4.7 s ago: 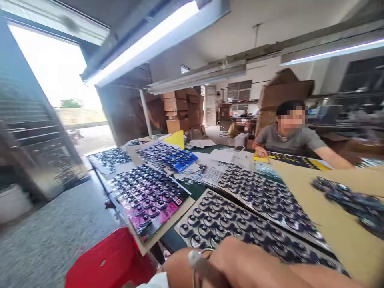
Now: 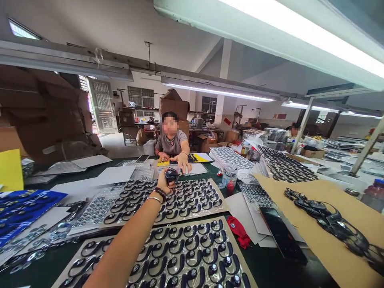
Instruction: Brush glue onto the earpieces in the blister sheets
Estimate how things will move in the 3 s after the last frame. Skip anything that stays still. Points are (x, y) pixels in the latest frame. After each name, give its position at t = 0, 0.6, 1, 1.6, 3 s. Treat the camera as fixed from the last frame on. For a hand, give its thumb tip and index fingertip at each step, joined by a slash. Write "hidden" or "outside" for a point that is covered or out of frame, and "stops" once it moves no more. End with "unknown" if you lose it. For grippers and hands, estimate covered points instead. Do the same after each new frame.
brown cardboard sheet with loose earpieces: hidden hidden hidden (241, 274) (235, 265)
small bunch of black earpieces: (172, 174) hidden hidden (194, 231) (221, 279)

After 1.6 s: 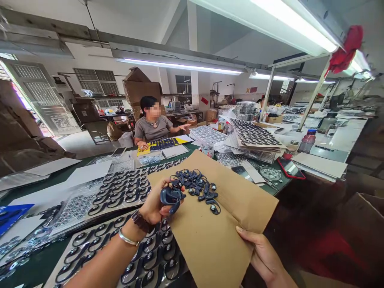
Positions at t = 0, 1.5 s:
small bunch of black earpieces: (172, 197) (195, 221)
left hand: (175, 180)/(184, 190) (198, 201)/(195, 193)

